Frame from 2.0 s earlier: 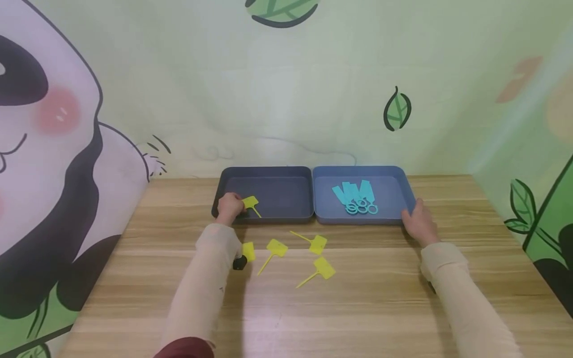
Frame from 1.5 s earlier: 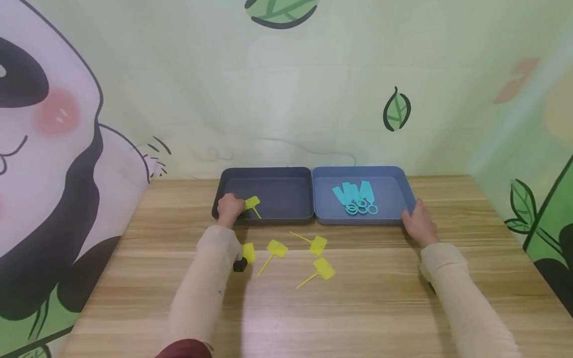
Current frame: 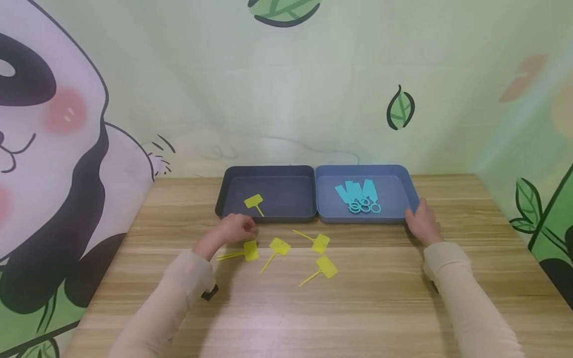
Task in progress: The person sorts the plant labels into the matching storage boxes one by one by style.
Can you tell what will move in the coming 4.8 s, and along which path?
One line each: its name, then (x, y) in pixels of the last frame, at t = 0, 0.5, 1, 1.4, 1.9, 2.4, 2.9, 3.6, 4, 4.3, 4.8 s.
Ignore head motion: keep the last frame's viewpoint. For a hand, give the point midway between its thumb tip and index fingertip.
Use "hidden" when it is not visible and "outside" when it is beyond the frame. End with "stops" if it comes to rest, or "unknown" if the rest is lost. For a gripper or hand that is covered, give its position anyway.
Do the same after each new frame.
left hand: (254, 229) (253, 234) (254, 237) (252, 239) (252, 240) (252, 242) (252, 243) (252, 242) (252, 240) (250, 236) (247, 237)

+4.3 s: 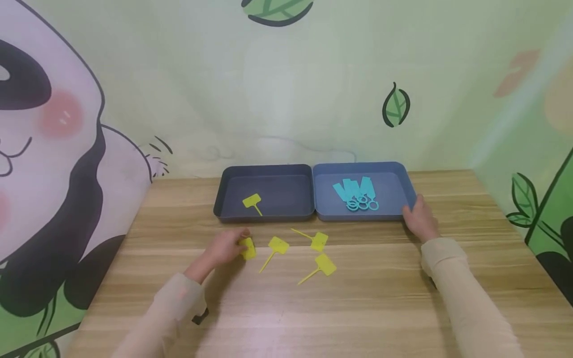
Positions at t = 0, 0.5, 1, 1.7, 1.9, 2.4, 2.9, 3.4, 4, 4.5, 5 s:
yellow T-shaped plant label: (248, 249) (247, 248) (250, 231) (255, 209) (256, 203) (258, 197) (257, 190) (260, 190) (263, 198) stops
left hand: (249, 235) (246, 236) (248, 221) (249, 201) (250, 197) (251, 191) stops

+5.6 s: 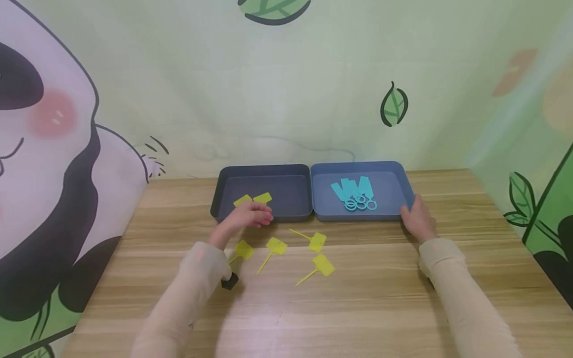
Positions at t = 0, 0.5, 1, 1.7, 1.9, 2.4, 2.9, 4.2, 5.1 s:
yellow T-shaped plant label: (275, 248) (275, 248) (275, 248) (280, 245) (280, 245) (280, 245) (278, 244) (274, 246) (270, 213)
left hand: (269, 211) (270, 230) (273, 237) (275, 237) (275, 237) (275, 238) (276, 240) (272, 229) (263, 206)

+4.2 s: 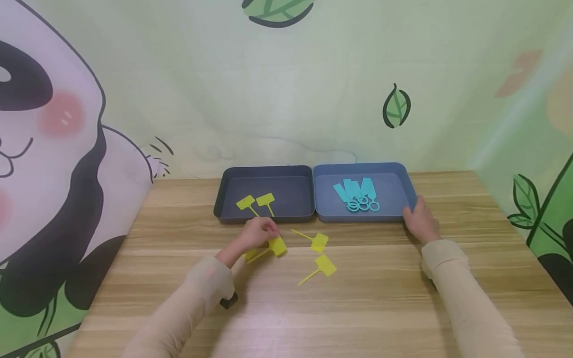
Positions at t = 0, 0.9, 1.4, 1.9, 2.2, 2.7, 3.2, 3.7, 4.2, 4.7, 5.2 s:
yellow T-shaped plant label: (277, 247) (272, 213) (269, 201) (267, 192) (267, 192) (276, 197) (279, 201) stops
left hand: (275, 229) (265, 206) (261, 198) (259, 192) (261, 192) (266, 195) (269, 195) (266, 193) (264, 193) (260, 220) (251, 234)

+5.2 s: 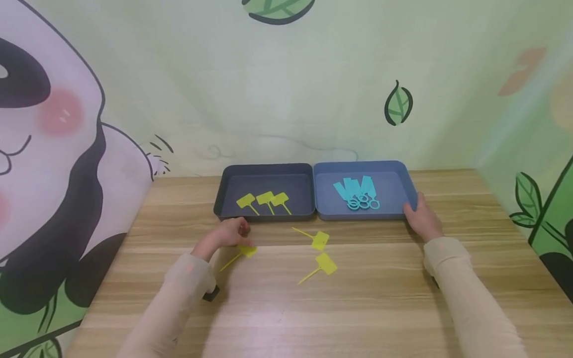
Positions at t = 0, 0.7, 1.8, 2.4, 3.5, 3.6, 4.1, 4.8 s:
yellow T-shaped plant label: (247, 251) (247, 245) (246, 246) (245, 247) (244, 254) (245, 252) (255, 228) (255, 196)
left hand: (251, 233) (250, 238) (248, 239) (248, 242) (245, 237) (245, 236) (251, 217) (248, 195)

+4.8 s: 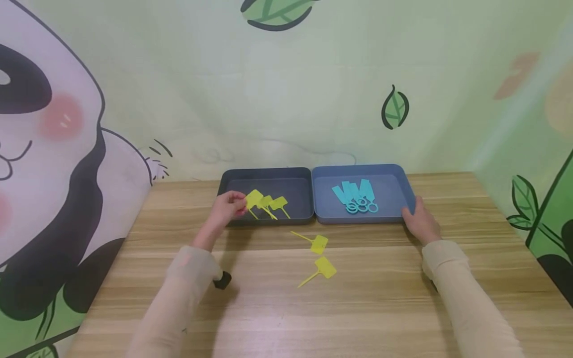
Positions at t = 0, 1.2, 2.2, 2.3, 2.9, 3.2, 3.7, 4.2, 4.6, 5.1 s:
yellow T-shaped plant label: (254, 200) (262, 186) (258, 198) stops
left hand: (247, 199) (255, 188) (251, 198) (249, 200) (245, 203) (249, 198) (261, 197) (280, 208) (292, 223) (304, 230)

